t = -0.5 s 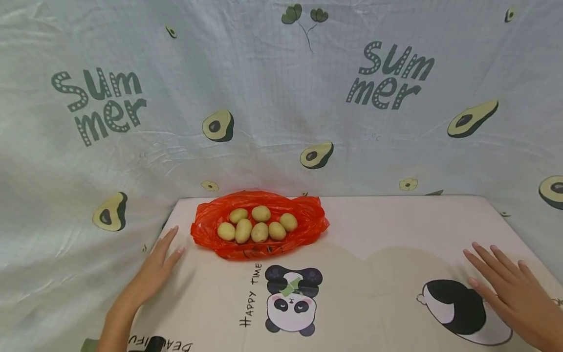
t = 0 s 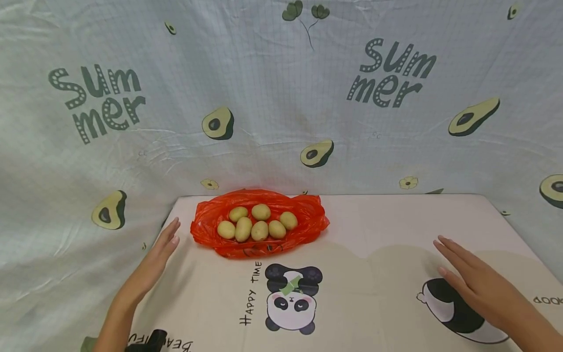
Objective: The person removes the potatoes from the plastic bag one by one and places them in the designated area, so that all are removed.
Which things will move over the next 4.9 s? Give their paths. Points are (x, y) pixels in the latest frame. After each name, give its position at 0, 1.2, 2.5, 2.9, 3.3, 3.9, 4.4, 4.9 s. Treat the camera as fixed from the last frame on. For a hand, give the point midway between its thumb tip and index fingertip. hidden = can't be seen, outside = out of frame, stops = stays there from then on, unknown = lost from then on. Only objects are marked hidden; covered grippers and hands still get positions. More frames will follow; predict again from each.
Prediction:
left hand: (175, 228) (193, 220) (207, 218) (209, 224) (209, 225) (213, 225) (215, 230) (216, 230)
right hand: (433, 256) (360, 235) (299, 225) (285, 222) (272, 221) (267, 227) (271, 229) (273, 229)

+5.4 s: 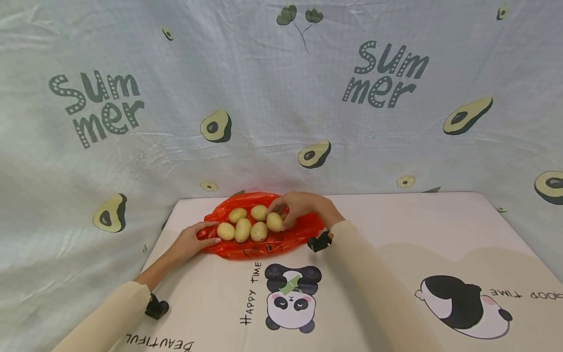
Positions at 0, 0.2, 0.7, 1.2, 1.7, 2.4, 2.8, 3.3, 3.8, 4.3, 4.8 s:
small yellow potato: (275, 222) (277, 222) (276, 222) (282, 217) (294, 213) (305, 213) (308, 214) (313, 212) (322, 212) (330, 213) (337, 211)
right hand: (271, 223) (274, 222) (273, 223) (278, 219) (284, 217) (294, 215) (295, 217) (300, 215) (309, 216) (318, 217) (325, 214)

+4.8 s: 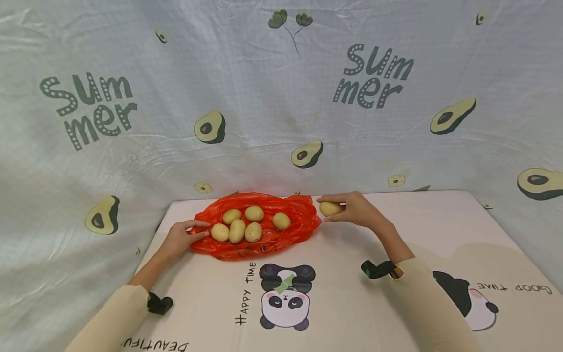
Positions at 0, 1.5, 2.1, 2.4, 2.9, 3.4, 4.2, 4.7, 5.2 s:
small yellow potato: (330, 208) (338, 198) stops
right hand: (318, 212) (327, 200) (332, 198) (332, 201) (330, 202) (328, 205) (326, 196) (318, 197) (312, 200)

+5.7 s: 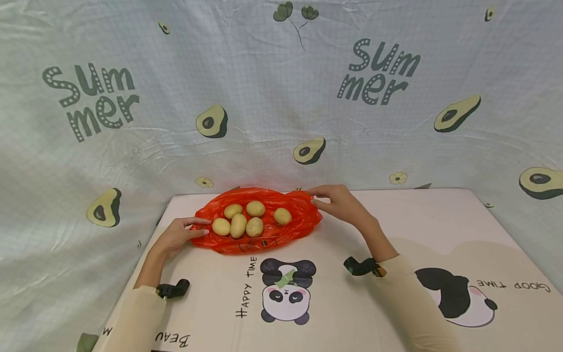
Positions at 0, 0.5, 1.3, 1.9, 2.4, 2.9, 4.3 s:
right hand: (305, 198) (294, 197) (285, 199) (278, 208) (276, 213) (274, 216) (279, 211)

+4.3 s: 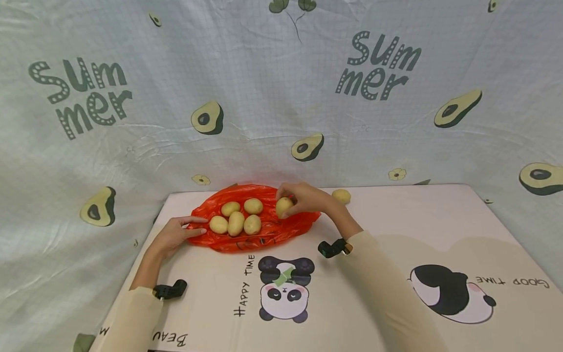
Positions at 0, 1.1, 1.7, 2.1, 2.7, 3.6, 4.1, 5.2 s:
small yellow potato: (284, 207) (293, 207) (295, 208) (298, 210) (306, 208) (316, 209) (327, 207) (348, 195)
right hand: (276, 209) (282, 211) (287, 213) (291, 214) (299, 213) (309, 214) (319, 210) (339, 197)

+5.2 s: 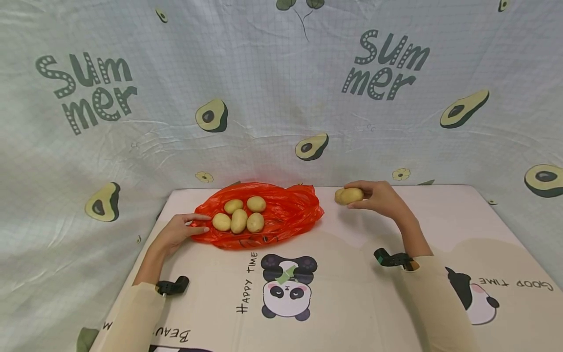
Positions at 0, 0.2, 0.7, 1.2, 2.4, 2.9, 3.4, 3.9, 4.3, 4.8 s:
small yellow potato: (352, 196) (354, 195) (361, 193) (370, 189) (367, 194) (368, 195) (369, 194) (364, 196) stops
right hand: (343, 198) (346, 197) (353, 194) (361, 190) (360, 193) (361, 195) (362, 193) (358, 195) stops

